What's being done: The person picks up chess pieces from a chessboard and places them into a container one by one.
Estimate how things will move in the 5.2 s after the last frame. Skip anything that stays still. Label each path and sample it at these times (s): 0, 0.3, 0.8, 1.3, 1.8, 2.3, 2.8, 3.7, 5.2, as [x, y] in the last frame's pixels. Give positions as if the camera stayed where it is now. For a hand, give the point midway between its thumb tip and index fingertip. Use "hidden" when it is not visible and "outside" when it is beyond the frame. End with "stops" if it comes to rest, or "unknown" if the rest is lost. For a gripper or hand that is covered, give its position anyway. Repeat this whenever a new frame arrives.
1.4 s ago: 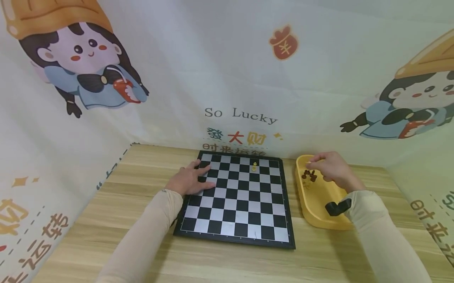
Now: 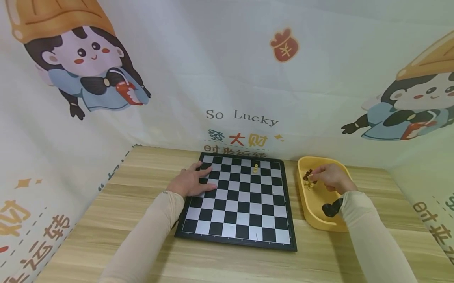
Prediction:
right hand: [299, 175] [299, 175] [298, 172] [293, 163] [277, 161] [261, 160] [252, 159] [247, 163] [247, 165]

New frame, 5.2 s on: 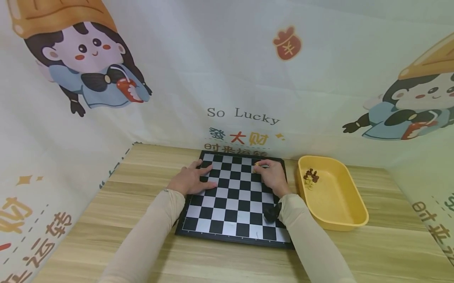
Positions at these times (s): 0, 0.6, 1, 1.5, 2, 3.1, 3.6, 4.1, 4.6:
gold chess pawn: [256, 165] [260, 161] [267, 159] [284, 157] [294, 160] [315, 176] [316, 183] [312, 184] [312, 185]
right hand: [248, 164] [251, 159] [258, 158] [272, 157] [282, 161] [304, 174] [303, 179] stops

